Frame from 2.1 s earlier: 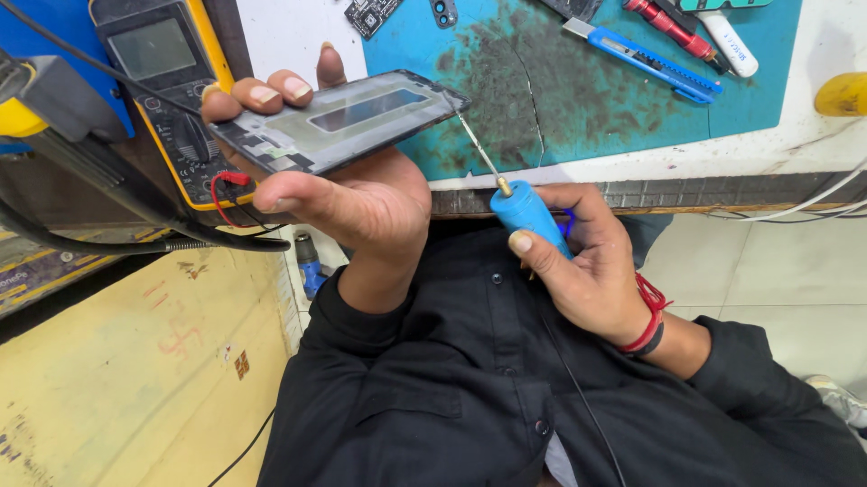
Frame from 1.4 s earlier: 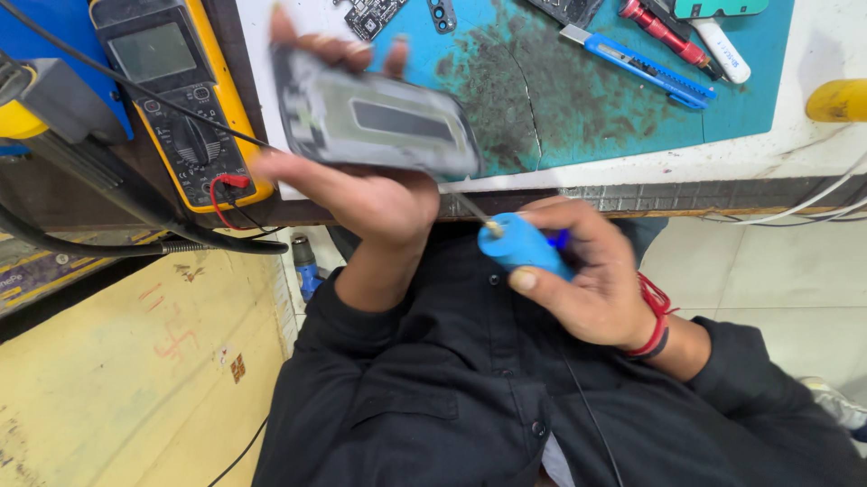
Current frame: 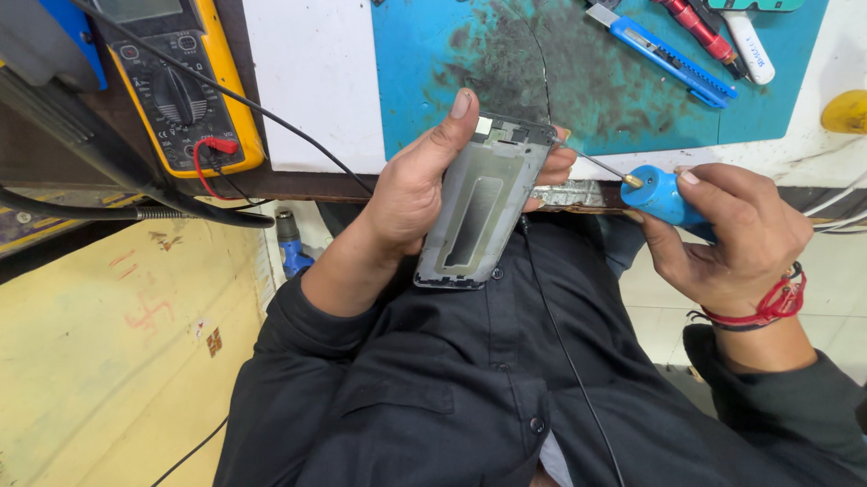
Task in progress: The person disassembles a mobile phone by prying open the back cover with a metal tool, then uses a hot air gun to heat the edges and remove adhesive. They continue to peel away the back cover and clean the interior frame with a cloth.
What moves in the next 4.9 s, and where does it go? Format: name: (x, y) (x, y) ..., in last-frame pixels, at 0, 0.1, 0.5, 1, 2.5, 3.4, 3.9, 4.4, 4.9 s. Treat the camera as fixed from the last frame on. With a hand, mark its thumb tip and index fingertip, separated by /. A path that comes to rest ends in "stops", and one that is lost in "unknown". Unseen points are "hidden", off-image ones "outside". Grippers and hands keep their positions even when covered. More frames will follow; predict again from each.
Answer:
grey phone frame: (484, 200) (484, 200) (487, 200) (488, 189) (494, 107) stops
blue rotary glue remover tool: (669, 200) (670, 200) (676, 205) (661, 220) (508, 186) (516, 218) (507, 218) (495, 219) (468, 290)
blue utility knife: (667, 58) (667, 58) (667, 58) (667, 58) (657, 52) (739, 96) (729, 55) (690, 34) hidden
left hand: (454, 91)/(553, 131) (457, 91)/(554, 131) (462, 89)/(558, 133) (462, 80)/(560, 113) (539, 183)/(528, 87) (542, 232)/(535, 172) (529, 225)/(525, 169) (514, 227)/(510, 175) (482, 315)/(498, 274)
right hand: (641, 208)/(687, 175) (642, 210)/(691, 179) (648, 215)/(699, 183) (642, 225)/(680, 199) (663, 117)/(686, 84) (708, 135)/(714, 128) (711, 145)/(701, 128) (717, 93)/(712, 96) (582, 295)/(593, 284)

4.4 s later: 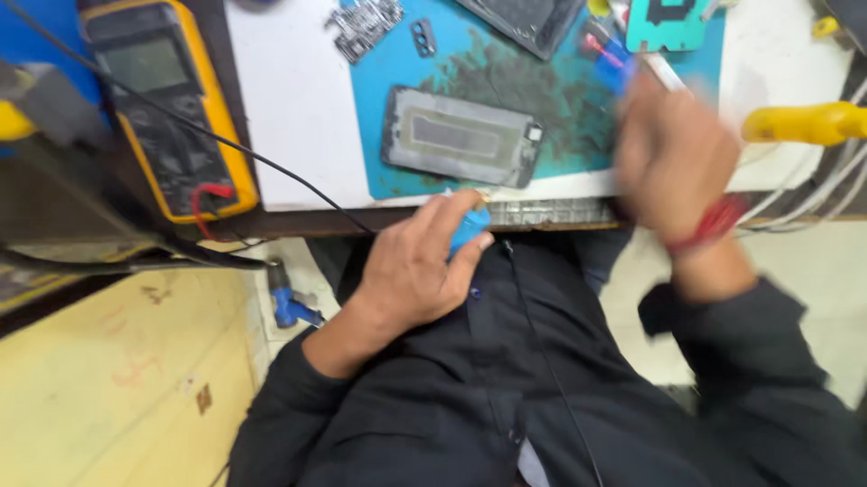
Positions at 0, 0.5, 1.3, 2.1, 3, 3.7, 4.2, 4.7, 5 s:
blue rotary glue remover tool: (469, 231) (451, 298) (448, 200) (615, 211) (598, 201) (579, 197) (562, 195) (548, 195) (535, 196)
left hand: (487, 237)/(478, 191) (466, 321)/(477, 281) (477, 216)/(455, 146) (488, 184)/(445, 119) (487, 185)/(438, 122) (485, 186)/(436, 120) (485, 185)/(431, 116) (475, 195)/(427, 110) (452, 204)/(418, 93)
right hand: (642, 112)/(640, 115) (555, 296)/(564, 285) (567, 243)/(585, 191) (595, 224)/(609, 187) (587, 217)/(588, 178) (573, 212)/(568, 173) (557, 212)/(553, 170) (544, 211)/(540, 168) (536, 216)/(528, 171)

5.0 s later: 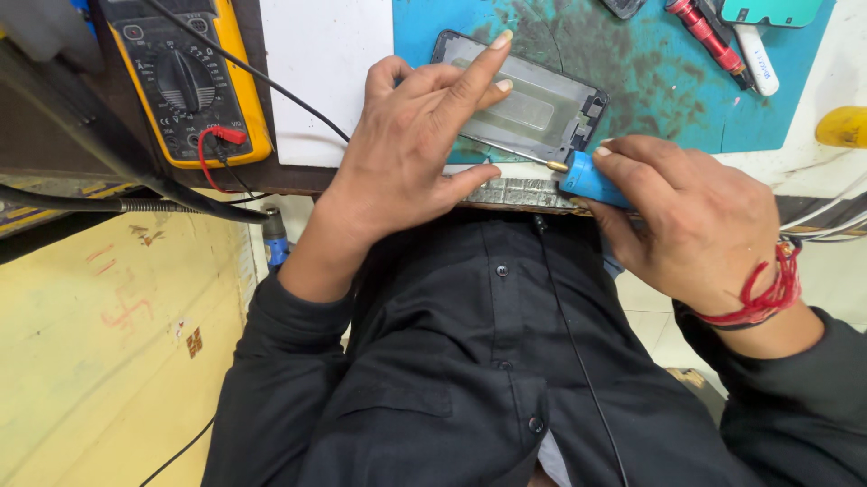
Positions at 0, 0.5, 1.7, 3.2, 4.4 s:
blue rotary glue remover tool: (601, 183) (581, 179) (688, 205) (702, 215) (669, 206)
left hand: (498, 179)/(492, 45) (492, 181)/(494, 42) (505, 150)/(507, 58) stops
right hand: (595, 204)/(601, 154) (574, 201)/(579, 154) (670, 213)/(695, 176) (687, 224)/(711, 187) (650, 218)/(672, 180)

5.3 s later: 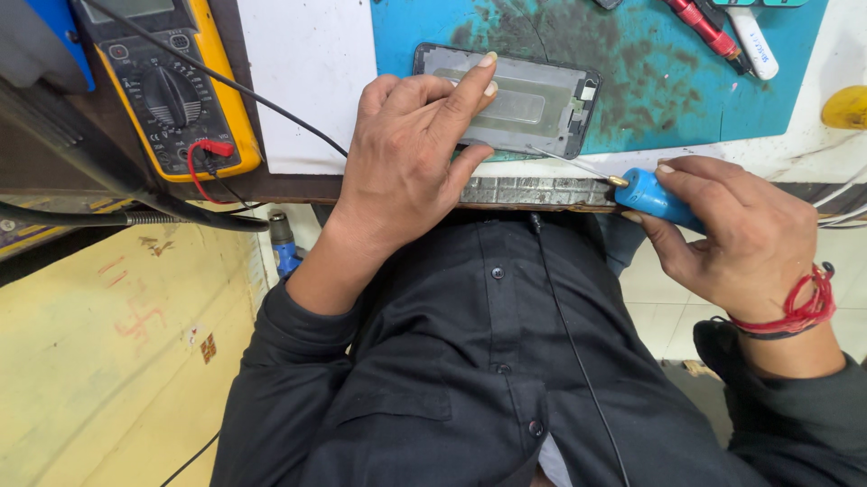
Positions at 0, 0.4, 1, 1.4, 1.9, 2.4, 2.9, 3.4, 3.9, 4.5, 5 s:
grey phone frame: (504, 101) (504, 103) (502, 103) (505, 107) (512, 116) (556, 114) (502, 124) (477, 106) (478, 100) (462, 74) (459, 70)
blue rotary glue remover tool: (661, 199) (657, 202) (644, 208) (720, 199) (779, 146) (822, 79) (816, 81) stops
metal scalpel: hidden hidden hidden hidden hidden hidden hidden hidden (768, 151) (645, 148) (636, 140)
left hand: (489, 149)/(480, 61) (490, 148)/(480, 65) (489, 150)/(485, 65) (528, 172)/(540, 141) (551, 174)/(536, 125) (569, 170)/(553, 27) (477, 107)/(458, 39) (455, 107)/(390, 37) (519, 180)/(505, 110) (542, 146)/(535, 94) (539, 141)/(533, 85)
right hand: (642, 210)/(663, 171) (639, 215)/(657, 174) (624, 221)/(646, 181) (684, 206)/(748, 186) (756, 181)/(832, 144) (721, 124)/(776, 106) outside outside (708, 103)/(708, 99) (593, 113)/(598, 87) (586, 103)/(592, 80)

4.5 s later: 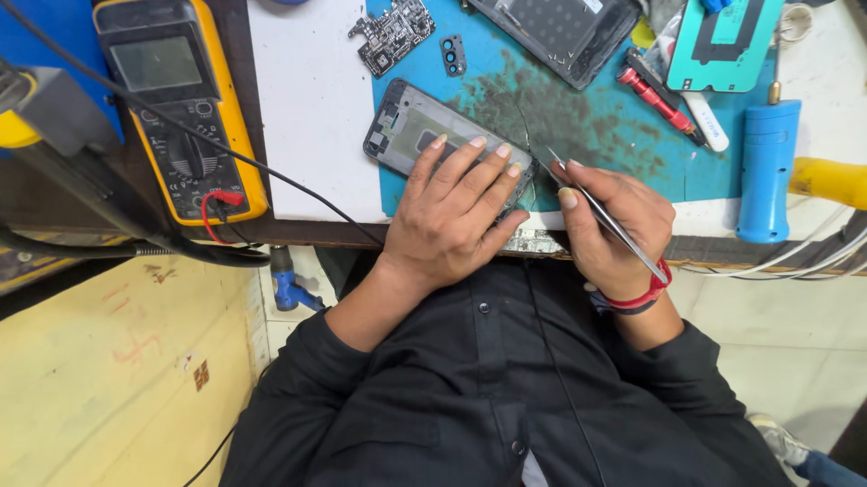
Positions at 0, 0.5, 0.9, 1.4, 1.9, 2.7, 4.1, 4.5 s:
metal scalpel: (612, 222) (604, 214) (593, 195) (609, 223) (574, 239) (575, 238) (552, 217) (547, 212)
left hand: (521, 213)/(514, 168) (519, 208)/(512, 161) (514, 211)/(508, 165) (503, 210)/(497, 167) stops
right hand: (566, 188)/(570, 166) (560, 179)/(564, 159) (550, 158)/(551, 138) (559, 186)/(567, 159) (543, 200)/(542, 187) (540, 197)/(541, 187) (516, 181)/(513, 166) (509, 174)/(508, 160)

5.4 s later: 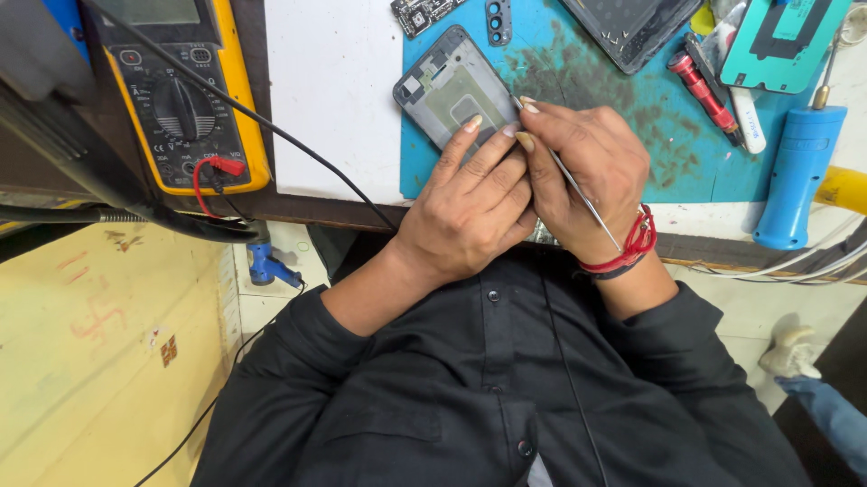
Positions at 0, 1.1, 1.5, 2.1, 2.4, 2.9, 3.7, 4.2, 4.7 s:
grey phone frame: (475, 115) (470, 111) (466, 106) (480, 121) (480, 121) (480, 121) (433, 190) (529, 171) (554, 154)
blue utility knife: outside outside outside hidden hidden hidden hidden hidden (734, 166)
metal scalpel: (572, 181) (549, 133) (543, 100) (632, 244) (674, 254) (724, 278) hidden hidden (834, 88)
left hand: (538, 204)/(532, 166) (530, 210)/(532, 175) (529, 207)/(531, 169) (520, 231)/(530, 195) (510, 253)/(502, 238) (550, 270)/(538, 254) (539, 323)/(526, 149) (553, 158)/(547, 68) (558, 247)/(545, 140)
right hand: (522, 131)/(528, 111) (492, 81)/(487, 55) (475, 56)/(472, 32) (570, 238)/(567, 218) (628, 252)/(609, 237) (675, 260)/(652, 252) unknown

